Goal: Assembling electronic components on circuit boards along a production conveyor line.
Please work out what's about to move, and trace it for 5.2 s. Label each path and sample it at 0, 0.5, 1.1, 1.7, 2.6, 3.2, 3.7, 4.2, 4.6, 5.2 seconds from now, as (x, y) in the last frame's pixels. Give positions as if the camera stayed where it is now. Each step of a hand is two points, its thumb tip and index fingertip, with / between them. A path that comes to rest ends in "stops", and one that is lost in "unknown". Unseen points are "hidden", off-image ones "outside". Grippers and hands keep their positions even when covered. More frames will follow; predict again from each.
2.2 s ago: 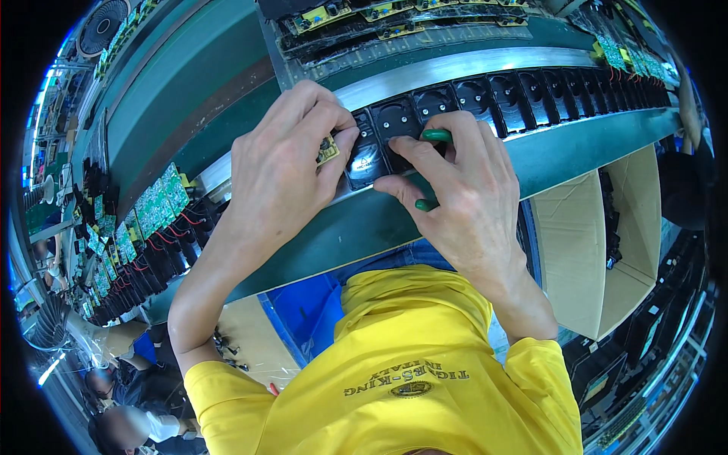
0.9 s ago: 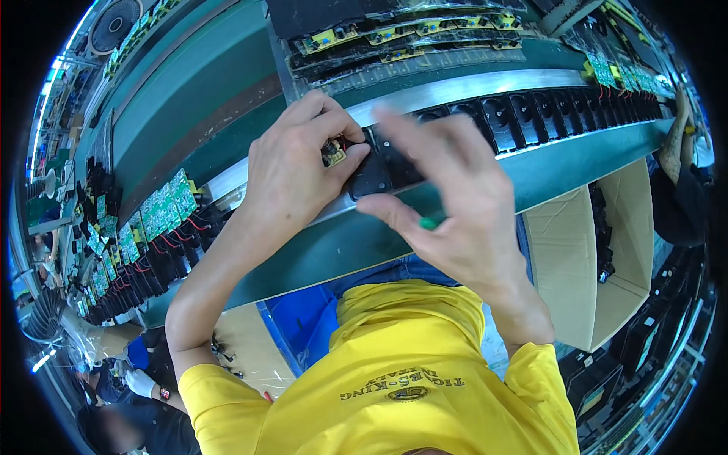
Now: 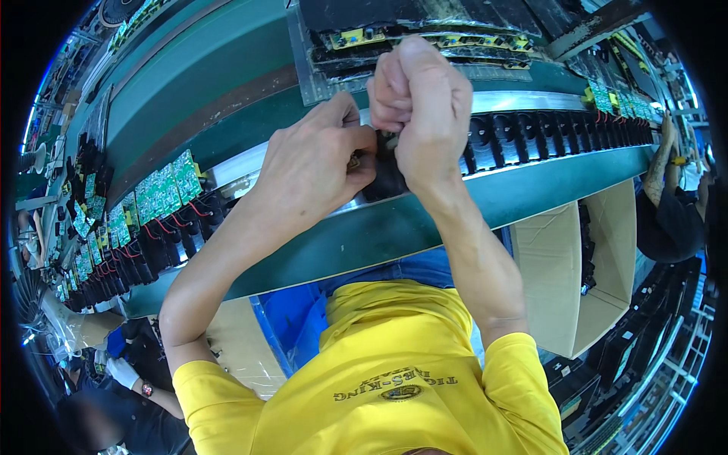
green-handled pliers: (391, 136) (427, 192) (552, 115) hidden hidden hidden hidden hidden hidden (528, 308)
small circuit board with wires: (354, 163) (378, 106) (212, 169) (212, 164) (212, 156) stops
small circuit board with wires: hidden outside outside outside outside hidden (630, 353) (558, 285) (513, 251) (579, 297)
large black sheet: (409, 14) (409, 14) (409, 14) outside outside hidden (585, 398) (502, 317) (461, 255) (544, 258)
black plastic housing: (386, 174) (386, 174) (235, 215) (237, 219) (241, 224) stops
left hand: (364, 161)/(362, 153) (360, 93)/(379, 69) (229, 187)/(244, 148) outside outside unknown
right hand: (395, 62)/(364, 67) (406, 201)/(393, 176) (525, 105)/(543, 54) (337, 56)/(350, 4) (360, 1)/outside unknown

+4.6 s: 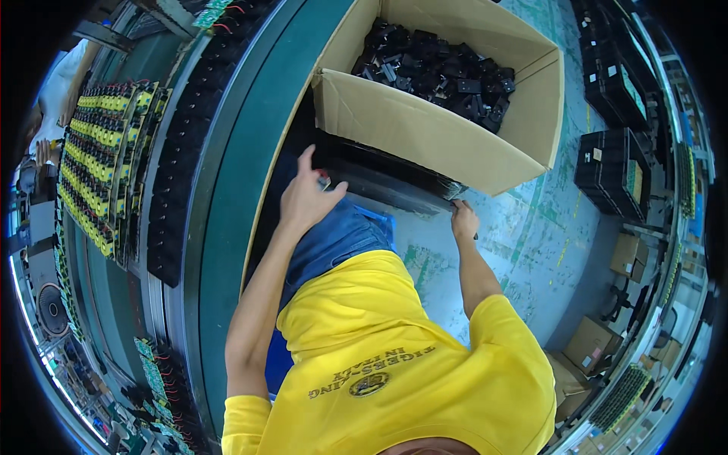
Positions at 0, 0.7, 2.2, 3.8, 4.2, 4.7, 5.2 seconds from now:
green-handled pliers: hidden (374, 214) (184, 233) (193, 235) (187, 236) (123, 259) (130, 274)
small circuit board with wires: (323, 181) (276, 225) (112, 303) (123, 294) (126, 288) hidden hidden
large black sheet: (387, 182) (332, 161) hidden hidden hidden hidden hidden
left hand: (331, 187)/(311, 152) (318, 224)/(231, 173) (151, 280)/(151, 280) (159, 274)/(157, 274) (161, 270)/(161, 270) stops
right hand: (454, 210)/(454, 201) (335, 226)/(317, 195) (185, 255)/(166, 248) (193, 258)/(179, 250) (189, 259)/(167, 248) (93, 219)/(97, 246) (106, 242)/(105, 255)

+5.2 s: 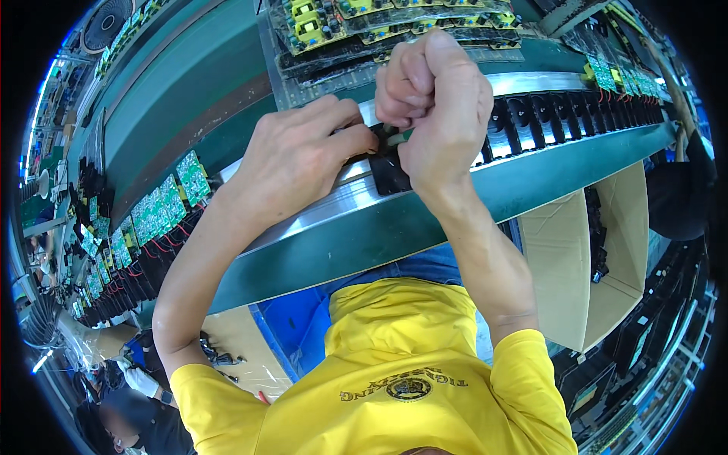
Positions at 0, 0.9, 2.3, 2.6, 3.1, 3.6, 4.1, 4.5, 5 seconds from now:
green-handled pliers: (394, 132) (454, 175) (442, 115) (425, 110) (405, 139) (428, 179) (618, 127) (602, 123) (497, 97)
small circuit board with wires: hidden (351, 153) (369, 157) (371, 155) (380, 128) (390, 100) (216, 172) stops
small circuit board with wires: (308, 32) (308, 32) (308, 32) (308, 32) (308, 32) (308, 32) (308, 32) (307, 21) (381, 97)
black plastic housing: (389, 165) (389, 165) (389, 165) (389, 165) (389, 165) (389, 165) (249, 218) (245, 217) hidden
black plastic housing: (421, 141) (421, 141) (421, 141) (421, 141) (421, 141) (421, 141) (421, 141) (389, 158) (394, 161)
row of black plastic housings: (540, 121) (540, 121) (540, 121) (540, 121) (540, 121) (540, 121) (532, 122) (503, 128) (528, 120)
left hand: (347, 146)/(361, 146) (368, 143)/(364, 144) (370, 148)/(366, 147) (373, 151)/(367, 150) (378, 150)/(373, 146) (378, 97)/(395, 73) (228, 209)/(245, 177) (316, 50)/(310, 25) (401, 121)/outside
right hand: (425, 62)/(398, 65) (419, 185)/(422, 166) (484, 44)/(412, 37) (462, 35)/(404, 44) (419, 52)/(392, 70) (415, 190)/(406, 172) (603, 111)/(608, 112) (588, 105)/(595, 106) (418, 138)/(422, 61)

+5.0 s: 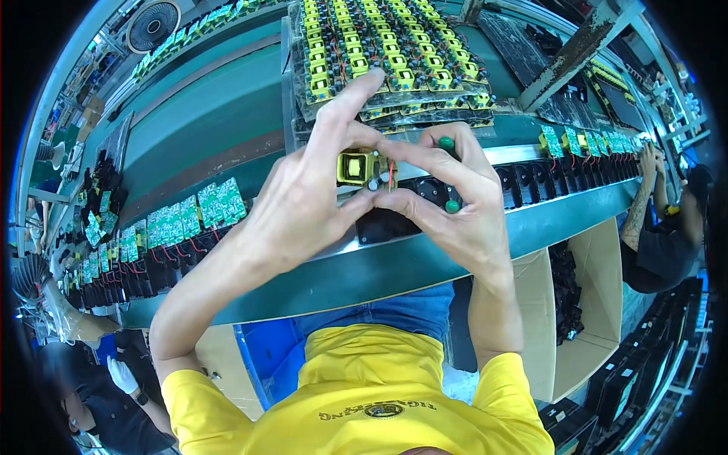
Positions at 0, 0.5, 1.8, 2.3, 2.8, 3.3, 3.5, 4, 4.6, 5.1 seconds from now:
green-handled pliers: (448, 171) (462, 175) (432, 224) (415, 231) (414, 231) (414, 230) (415, 229) (409, 191) (387, 196) (423, 231)
small circuit board with wires: (361, 169) (399, 182) (308, 206) (324, 194) (328, 196) (328, 195) (335, 196) (333, 209) (354, 218) (339, 192)
left hand: (378, 186)/(368, 86) (386, 201)/(391, 127) (341, 211)/(337, 206) (342, 202)/(337, 199) (341, 204)/(336, 199) (341, 203)/(337, 199) (346, 204)/(342, 199) (339, 207)/(346, 203) (351, 200)/(358, 199) (351, 203)/(341, 195)
right hand: (388, 200)/(394, 143) (399, 177)/(404, 156) (382, 241)/(389, 216) (385, 239)/(389, 220) (384, 241)/(389, 222) (385, 240)/(388, 222) (385, 239)/(387, 212) (463, 137)/(415, 137) (424, 129)/(418, 158) (395, 236)/(391, 213)

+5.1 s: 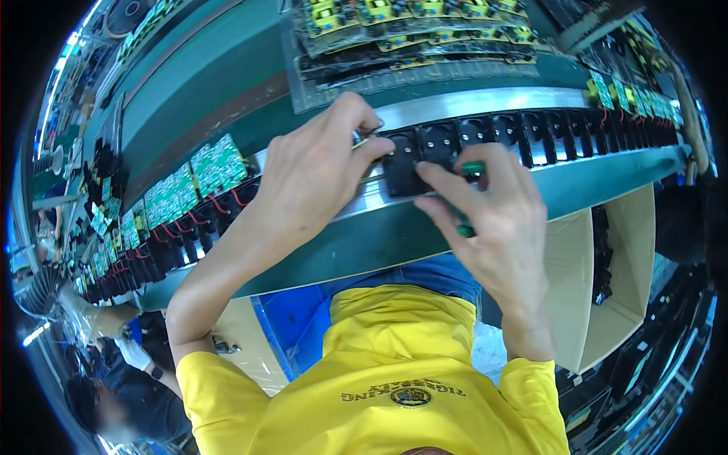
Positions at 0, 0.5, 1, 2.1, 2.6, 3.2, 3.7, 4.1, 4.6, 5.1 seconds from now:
green-handled pliers: (470, 184) (455, 185) (454, 183) (453, 182) (457, 179) (429, 110) (487, 118) (446, 186) (622, 148) (604, 146)
small circuit board with wires: (363, 138) (372, 160) (381, 158) (396, 154) (394, 151) (399, 128) (404, 109) (407, 94) (253, 141) (257, 134)
black plastic housing: (403, 165) (403, 165) (403, 165) (403, 165) (403, 165) (403, 165) (403, 165) (403, 165) (283, 198) (295, 215)
row of black plastic housings: (523, 138) (523, 138) (523, 138) (523, 138) (523, 138) (523, 138) (523, 138) (523, 138) (521, 139) (485, 147)
left hand: (378, 150)/(365, 141) (383, 152)/(382, 151) (384, 147)/(385, 146) (387, 145)/(386, 142) (393, 146)/(391, 145) (387, 159)/(383, 152) (390, 168)/(390, 157) (386, 118)/(409, 84) (264, 199)/(287, 165) (322, 29)/(314, 12)
right hand: (435, 190)/(430, 162) (425, 196)/(424, 176) (424, 194)/(423, 175) (424, 194)/(424, 176) (423, 193)/(425, 161) (456, 48)/(415, 57) (441, 118)/(420, 73) (428, 195)/(427, 180) (602, 129)/(607, 132) (584, 133)/(588, 131)

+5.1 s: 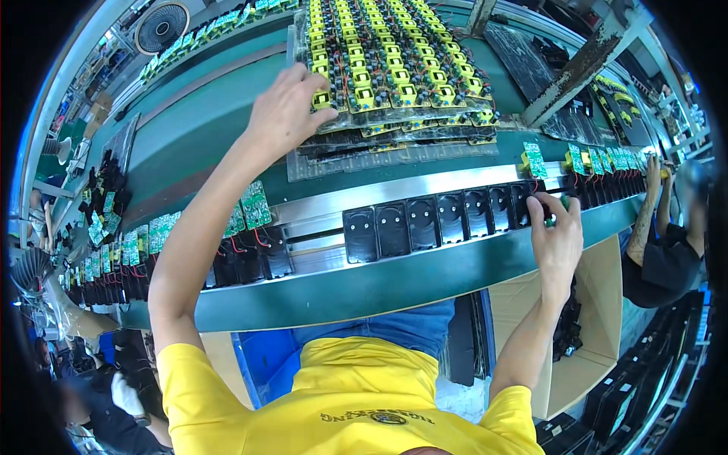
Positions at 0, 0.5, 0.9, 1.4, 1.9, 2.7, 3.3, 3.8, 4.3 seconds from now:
green-handled pliers: (555, 210) (446, 175) (450, 214) (448, 247) (405, 256) (406, 255) (394, 210) (367, 218) (411, 246)
small circuit board with wires: (321, 99) (354, 158) (359, 226) (319, 221) (320, 207) (322, 211) (320, 229) (339, 228) (338, 219)
row of black plastic housings: (446, 218) (489, 209) stops
left hand: (320, 107)/(316, 90) (357, 176)/(358, 98) (360, 246)/(393, 172) (354, 228)/(350, 220) (334, 220)/(331, 215) (333, 220)/(331, 215) (331, 225)/(338, 223) (332, 220)/(342, 220) (342, 223)/(349, 213)
right hand: (536, 201)/(542, 199) (392, 190)/(408, 140) (384, 221)/(386, 203) (390, 254)/(395, 232) (379, 260)/(379, 244) (380, 260)/(379, 244) (441, 159)/(382, 157) (406, 152)/(381, 179) (382, 257)/(377, 238)

